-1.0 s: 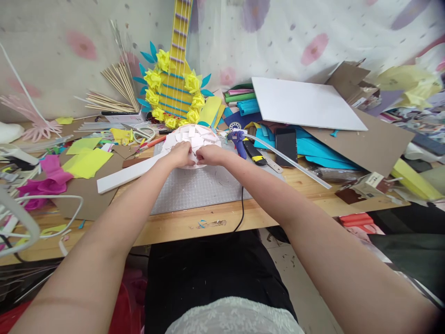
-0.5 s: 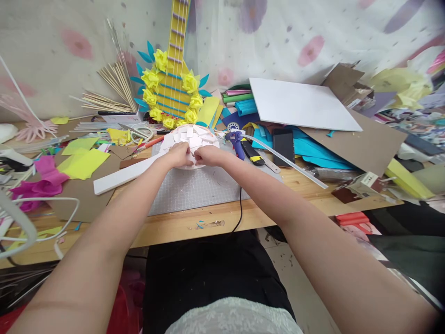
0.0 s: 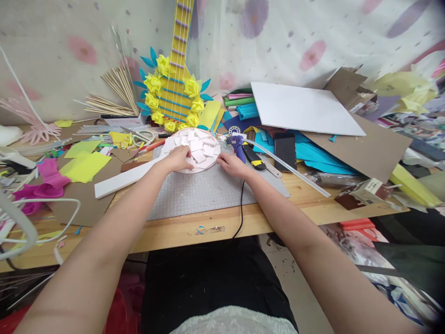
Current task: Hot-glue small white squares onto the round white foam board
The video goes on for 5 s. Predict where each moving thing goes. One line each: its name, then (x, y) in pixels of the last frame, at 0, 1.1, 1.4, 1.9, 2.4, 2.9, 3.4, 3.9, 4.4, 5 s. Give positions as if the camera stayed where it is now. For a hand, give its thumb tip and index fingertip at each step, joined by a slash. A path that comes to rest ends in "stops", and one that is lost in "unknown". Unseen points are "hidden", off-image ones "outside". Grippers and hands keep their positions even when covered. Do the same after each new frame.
blue hot glue gun: (236, 143) (236, 143) (239, 143) (235, 141) (220, 148) (219, 149) (220, 149) (222, 146) (222, 147) (220, 150)
small white square: hidden hidden hidden (184, 154) (185, 150) (187, 150) (191, 149) stops
left hand: (193, 168)/(190, 159) (175, 159)/(181, 147) (179, 164)/(190, 155) (180, 160)/(186, 148) (196, 156)/(182, 146) (192, 157)/(184, 146) (193, 157)/(191, 144) (196, 159)/(195, 148) (193, 157)/(192, 147) (192, 155)/(190, 146)
right hand: (217, 160)/(216, 165) (229, 155)/(235, 147) (235, 150)/(238, 147) (230, 148)/(231, 152) (215, 156)/(216, 161) (217, 152)/(219, 163) (216, 153)/(220, 164) (218, 151)/(222, 159) (219, 152)/(225, 160) (218, 155)/(225, 163)

